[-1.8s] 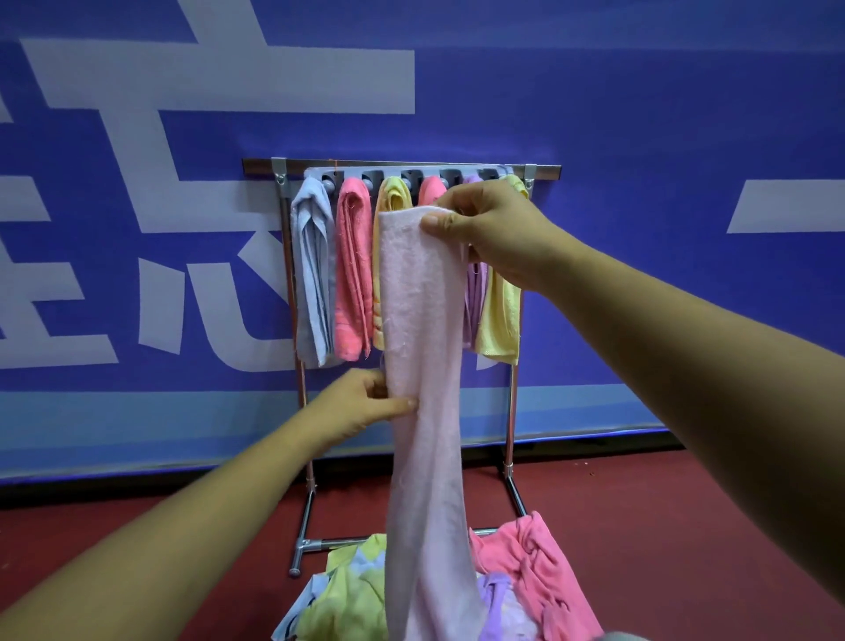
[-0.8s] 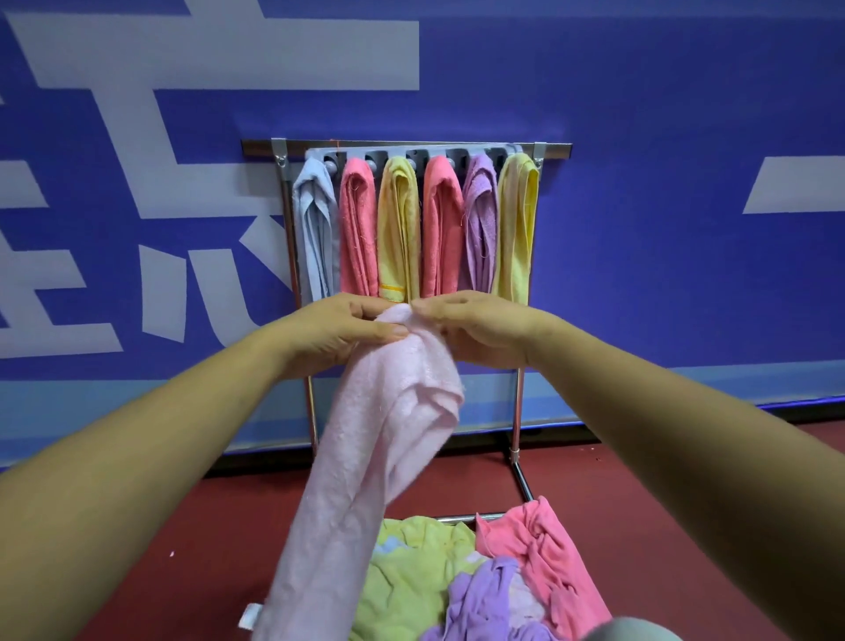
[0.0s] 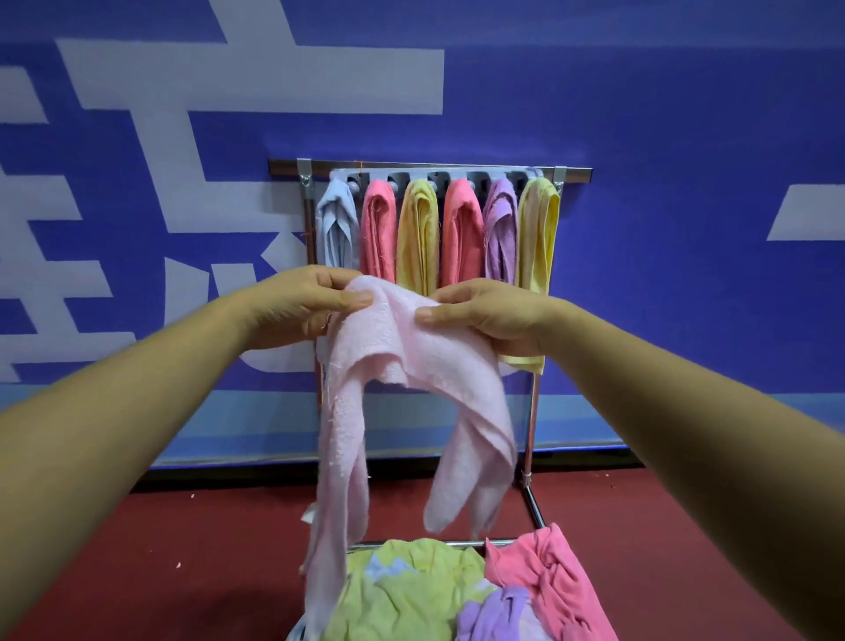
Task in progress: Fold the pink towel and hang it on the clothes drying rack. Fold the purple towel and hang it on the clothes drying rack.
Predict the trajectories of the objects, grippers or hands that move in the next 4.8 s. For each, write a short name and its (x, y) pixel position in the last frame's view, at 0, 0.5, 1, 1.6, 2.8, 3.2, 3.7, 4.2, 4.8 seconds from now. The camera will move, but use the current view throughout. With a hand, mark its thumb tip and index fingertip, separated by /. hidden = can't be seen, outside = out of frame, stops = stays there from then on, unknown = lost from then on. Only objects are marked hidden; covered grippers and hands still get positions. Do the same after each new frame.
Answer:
pale pink towel: (396, 337) (312, 236) (329, 190) (351, 247) (366, 320) stops
purple towel: (491, 617) (491, 617) (491, 617) (491, 617) (491, 617) (491, 617) outside (470, 571) (430, 552)
left hand: (379, 301)/(393, 302) (311, 234)/(311, 238) (316, 166)/(317, 171) (325, 185)/(331, 183) (392, 466)/(393, 468) (411, 545)/(411, 546) outside (454, 535)/(461, 538) (424, 463)/(429, 469)
right hand: (420, 326)/(417, 331) (359, 234)/(366, 243) (353, 165)/(357, 158) (359, 207)/(360, 210) (445, 477)/(456, 467) (468, 545)/(475, 536) outside/(491, 635) (478, 540)/(479, 538) (438, 494)/(435, 490)

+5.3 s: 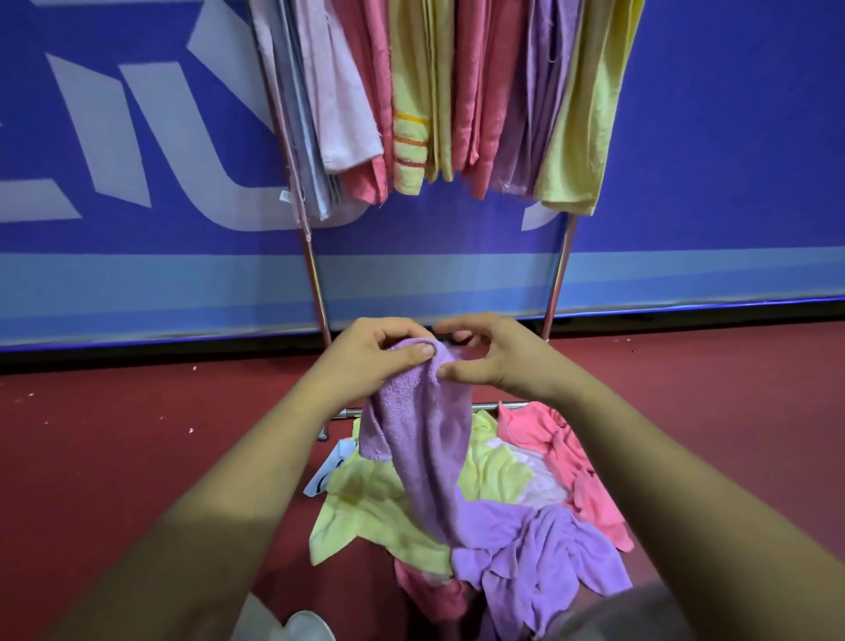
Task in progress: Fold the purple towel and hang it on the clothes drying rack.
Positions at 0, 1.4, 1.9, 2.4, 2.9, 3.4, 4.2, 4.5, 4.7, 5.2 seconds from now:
purple towel: (425, 443) (425, 404) (414, 431) (437, 442) (422, 451) (436, 436) outside outside (535, 47) (682, 82)
left hand: (429, 350)/(438, 351) (341, 305)/(332, 319) (336, 304)/(336, 317) (403, 338)/(414, 335) (428, 336)/(418, 354) (387, 321)/(377, 337) outside outside outside outside
right hand: (436, 373)/(432, 337) (506, 344)/(537, 338) (507, 327)/(517, 332) (492, 307)/(493, 306) (442, 337)/(448, 344) (493, 312)/(503, 314) outside outside outside outside

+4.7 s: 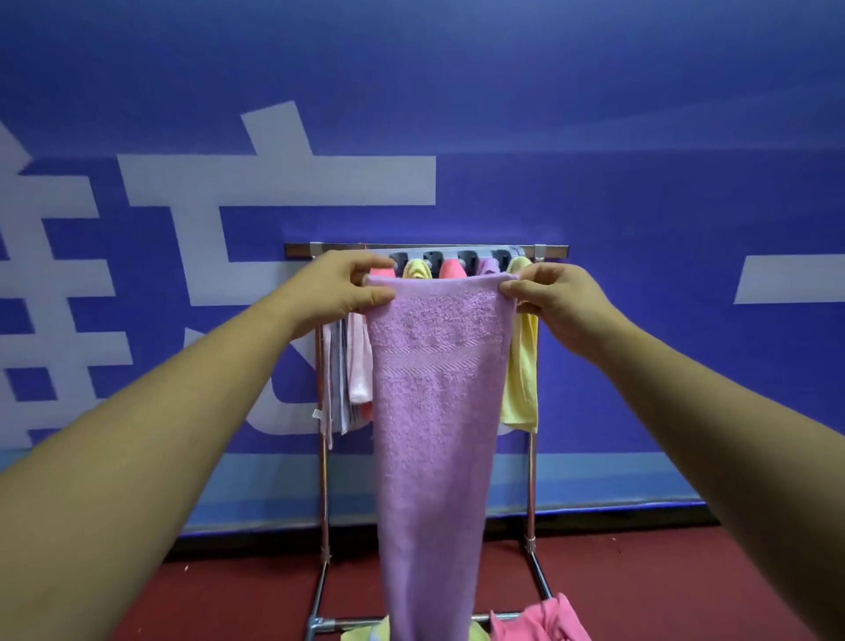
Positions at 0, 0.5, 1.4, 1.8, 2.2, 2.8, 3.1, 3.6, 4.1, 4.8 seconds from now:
purple towel: (436, 449) (461, 471) (436, 476) (424, 473) (447, 477) (462, 465) (437, 478) (449, 480) (445, 471) (443, 486)
left hand: (395, 291)/(400, 270) (418, 334)/(435, 329) (449, 309)/(446, 309) (457, 294)/(444, 295) (438, 323)/(416, 341) (439, 338)/(435, 340) (435, 322)/(427, 316) (438, 326)/(439, 318) (444, 327)/(448, 318) (433, 449)/(441, 438)
right hand: (502, 290)/(505, 293) (494, 312)/(497, 313) (462, 303)/(458, 305) (445, 300)/(440, 298) (467, 323)/(465, 317) (476, 318)/(471, 313) (470, 313)/(470, 317) (477, 317)/(467, 313) (458, 322)/(458, 320) (443, 310)/(443, 316)

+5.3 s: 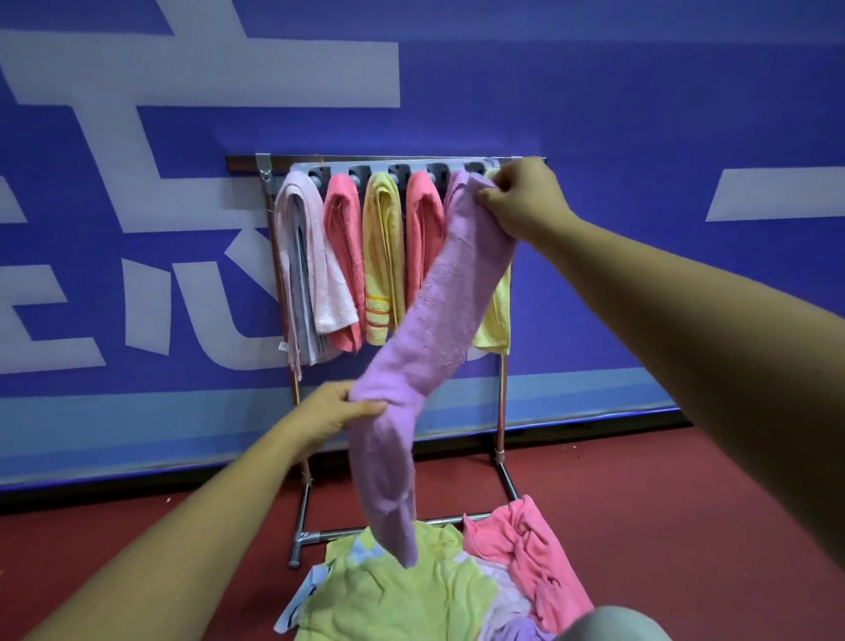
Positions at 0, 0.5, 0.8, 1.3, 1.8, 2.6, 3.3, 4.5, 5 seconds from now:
purple towel: (416, 363) (352, 393) (368, 362) (382, 297) (381, 325) (382, 317) (361, 268) (355, 247) (349, 256)
left hand: (393, 414)/(390, 404) (382, 315)/(394, 313) (364, 325)/(381, 328) (369, 290)/(364, 312) (351, 322)/(358, 327) (339, 313)/(327, 321) (336, 242)/(349, 253) (321, 161)/(325, 165) (325, 183)/(332, 182)
right hand: (486, 186)/(505, 209) (393, 298)/(379, 312) (373, 311)/(387, 315) (404, 261)/(415, 265) (412, 284)/(430, 285) (423, 269)/(439, 269) (379, 222)/(375, 223) (360, 154)/(359, 150) (360, 173)/(358, 176)

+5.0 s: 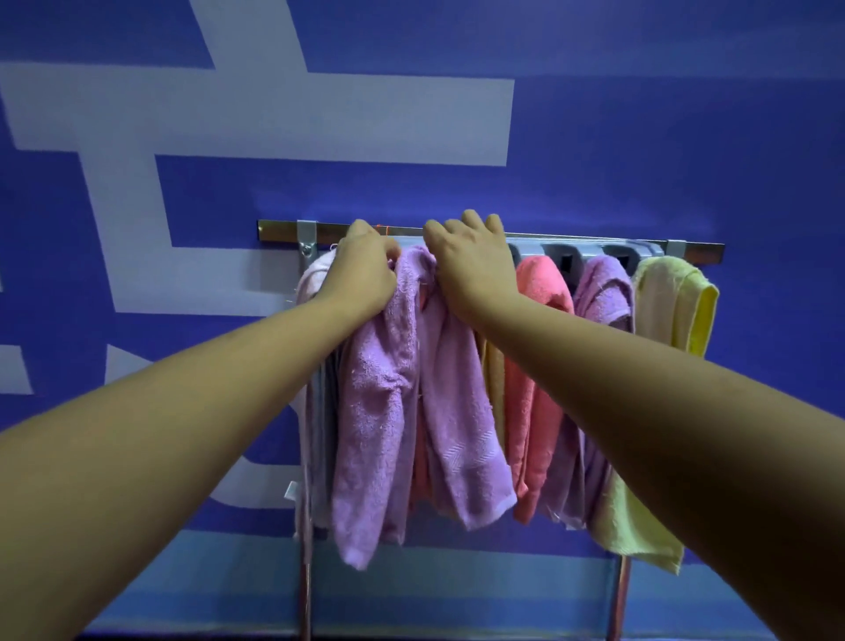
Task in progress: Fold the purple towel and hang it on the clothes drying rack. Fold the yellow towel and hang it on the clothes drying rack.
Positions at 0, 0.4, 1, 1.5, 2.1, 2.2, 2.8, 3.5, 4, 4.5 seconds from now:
purple towel: (409, 370) (407, 398) (386, 410) (389, 403) (412, 389) (410, 388) (424, 446) stops
left hand: (389, 264)/(399, 263) (414, 311)/(415, 272) (371, 299)/(393, 272) (387, 339)/(396, 316) (381, 396)/(393, 371) (377, 407)/(386, 362) (363, 639)/(368, 618) outside outside outside
right hand: (445, 252)/(440, 255) (433, 290)/(426, 281) (436, 313)/(424, 314) (436, 338)/(425, 314) (437, 392)/(437, 370) (441, 394)/(432, 379) (414, 614)/(429, 582) outside outside outside

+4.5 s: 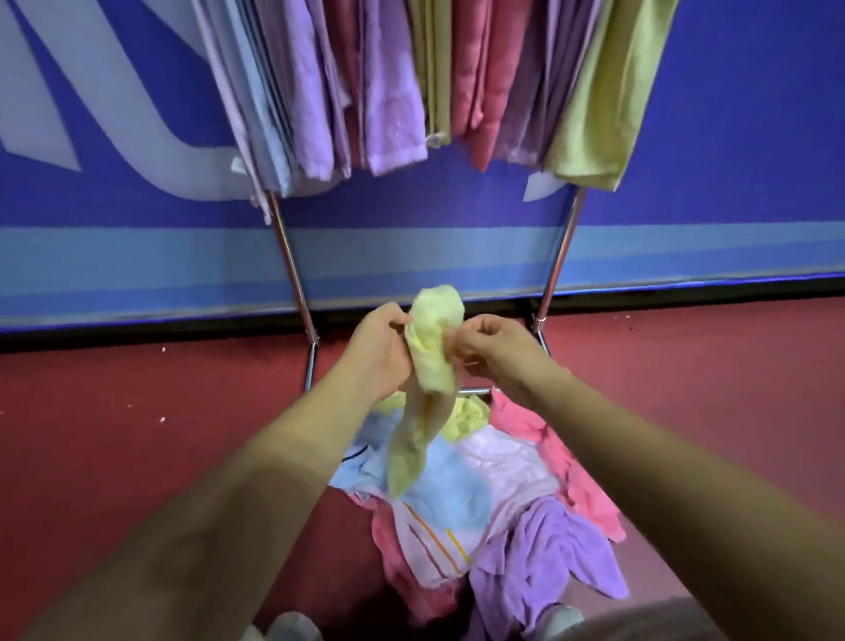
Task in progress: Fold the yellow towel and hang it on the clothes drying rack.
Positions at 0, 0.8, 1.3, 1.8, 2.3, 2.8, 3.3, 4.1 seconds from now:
yellow towel: (429, 370) (418, 562) (408, 449) (448, 596) (395, 514) (403, 494) outside (414, 542)
left hand: (410, 326)/(434, 323) (400, 305)/(397, 327) (359, 300)/(366, 307) (457, 355)/(434, 375) (385, 313)/(387, 328) (353, 315)/(346, 321) (460, 355)/(443, 373) (356, 290)/(355, 316)
right hand: (442, 339)/(450, 342) (463, 355)/(463, 367) (479, 345)/(484, 356) (469, 336)/(466, 356) (463, 349)/(463, 361) (522, 348)/(518, 362) (448, 389)/(452, 365) (503, 417)/(519, 421)

